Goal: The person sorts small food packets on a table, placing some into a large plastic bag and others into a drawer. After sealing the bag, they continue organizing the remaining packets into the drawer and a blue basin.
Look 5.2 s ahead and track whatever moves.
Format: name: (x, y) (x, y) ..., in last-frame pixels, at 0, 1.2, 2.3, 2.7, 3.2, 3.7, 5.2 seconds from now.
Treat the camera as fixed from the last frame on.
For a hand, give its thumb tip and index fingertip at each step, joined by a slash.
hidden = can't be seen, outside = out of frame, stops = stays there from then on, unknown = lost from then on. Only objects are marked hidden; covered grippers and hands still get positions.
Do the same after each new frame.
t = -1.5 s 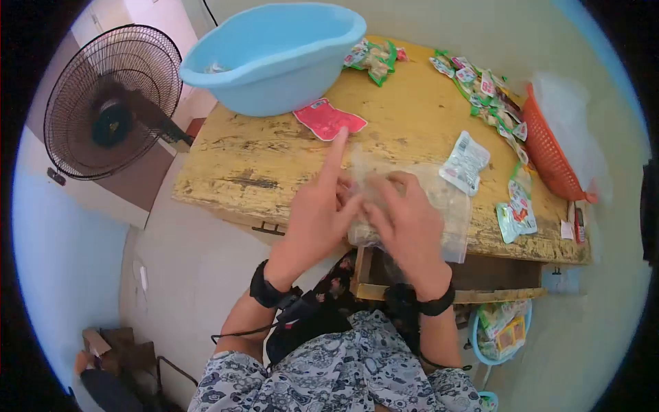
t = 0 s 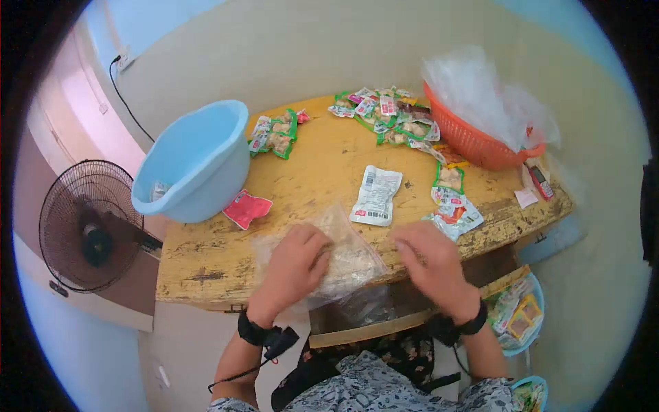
clear plastic zip bag: (327, 261) (324, 224) (321, 243) (320, 247) (318, 247) (321, 258) (320, 255)
bunch of assorted snack packets: (389, 115) (369, 108) (316, 155) (286, 165) (286, 165) (358, 198) (404, 169)
bunch of green and red snack packets: (276, 133) (276, 133) (276, 133) (291, 137) (310, 143) (314, 170) (327, 166)
left hand: (327, 257)/(328, 244) (327, 269)/(324, 248) (332, 272)/(328, 255) (327, 274)/(327, 253) (325, 274)/(324, 257) (329, 272)/(325, 250) (355, 252)/(334, 254)
right hand: (402, 250)/(399, 236) (370, 94)/(381, 82) (346, 153)/(344, 144) (256, 117)/(258, 108) (279, 145)/(278, 136) (299, 178)/(288, 160) (423, 285)/(417, 270)

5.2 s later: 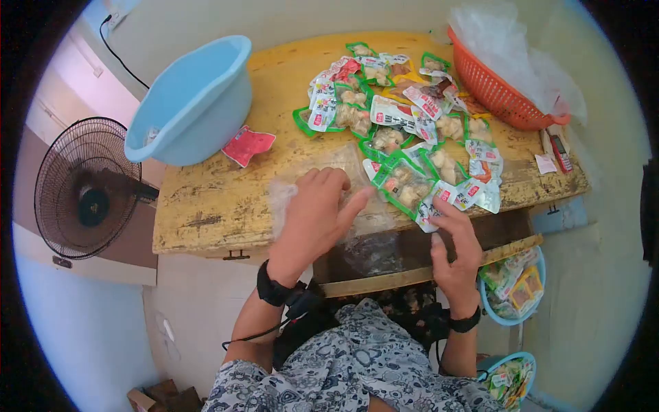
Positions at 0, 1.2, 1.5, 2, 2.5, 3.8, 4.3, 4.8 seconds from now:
clear plastic zip bag: (327, 196) (327, 201) (329, 201) (321, 210) (313, 213) (284, 194) (276, 188) (274, 183)
green-edged snack packet: (412, 188) (433, 206) (432, 208) (415, 213) (388, 225) (280, 210) (247, 196) (248, 190)
left hand: (368, 193)/(343, 195) (366, 205)/(350, 206) (368, 190)/(349, 197) (349, 214)/(346, 216) (342, 223)/(339, 219) (336, 235)/(337, 229) (302, 212)/(305, 208) (300, 205)/(304, 202)
right hand: (439, 238)/(435, 220) (459, 220)/(459, 218) (460, 223)/(458, 220) (446, 226)/(445, 224) (416, 228)/(417, 224) (328, 227)/(326, 210) (316, 212)/(318, 205) (369, 165)/(383, 131)

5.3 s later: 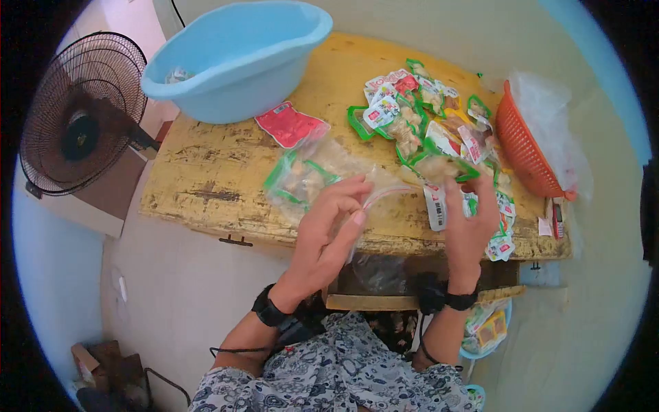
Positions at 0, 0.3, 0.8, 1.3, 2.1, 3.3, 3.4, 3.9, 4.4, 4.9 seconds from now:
clear plastic zip bag: (332, 185) (328, 187) (327, 188) (330, 189) (375, 216) (412, 205) (412, 206) (412, 185) (408, 187) (391, 208)
green-edged snack packet: (302, 182) (302, 183) (304, 183) (305, 186) (354, 220) hidden hidden (383, 191) (375, 204) (365, 219)
green-edged snack packet: (441, 168) (427, 198) (394, 210) (396, 218) (438, 238) (405, 189) (403, 188) (408, 174) (401, 179) (390, 185)
left hand: (360, 217)/(363, 215) (356, 214)/(362, 213) (360, 208)/(363, 205) (362, 210)/(363, 206) (434, 269)/(436, 260) (410, 239)/(416, 212) (376, 208)/(373, 171) (365, 208)/(367, 169) (359, 193)/(356, 159) (323, 215)/(324, 178)
right hand: (447, 186)/(461, 164) (442, 209)/(462, 158) (395, 229)/(422, 173) (405, 245)/(450, 204) (451, 254)/(452, 233) (434, 216)/(439, 200) (435, 214)/(436, 198) (429, 198)/(439, 181) (420, 198)/(419, 190) (418, 208)/(414, 208)

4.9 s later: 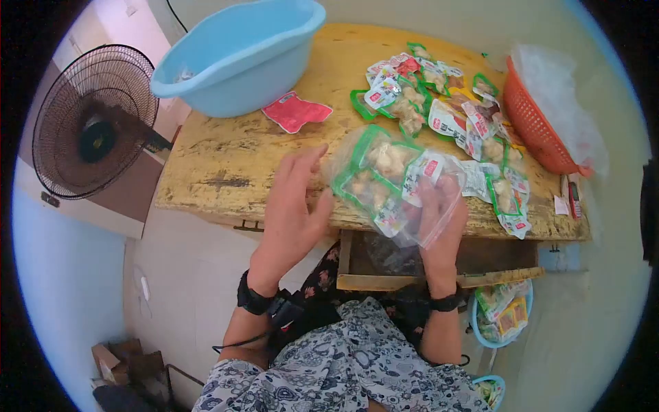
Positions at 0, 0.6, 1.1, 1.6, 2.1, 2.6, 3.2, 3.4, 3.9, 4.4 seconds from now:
clear plastic zip bag: (396, 183) (397, 178) (392, 186) (389, 187) (383, 185) (376, 183) (316, 137) (289, 128) (362, 172) (371, 172)
green-edged snack packet: (371, 196) (381, 197) (373, 200) (377, 202) (370, 199) (368, 198) (298, 181) (314, 187) (345, 198) (343, 197)
green-edged snack packet: (396, 163) (403, 155) (387, 164) (386, 165) (377, 162) (370, 163) (300, 154) (276, 160) (333, 171) (348, 164)
left hand: (327, 193)/(326, 155) (355, 206)/(365, 182) (350, 217)/(355, 177) (359, 219)/(364, 182) (352, 217)/(353, 178) (345, 217)/(342, 181) (305, 217)/(278, 170) (298, 217)/(268, 169) (300, 209)/(295, 183) (330, 180)/(324, 150)
right hand: (423, 182)/(420, 183) (432, 169)/(433, 179) (438, 181)/(443, 166) (420, 179)/(450, 145) (414, 180)/(441, 133) (407, 165)/(433, 129) (323, 72)/(322, 46) (283, 46)/(282, 15) (440, 176)/(454, 148) (386, 207)/(385, 198)

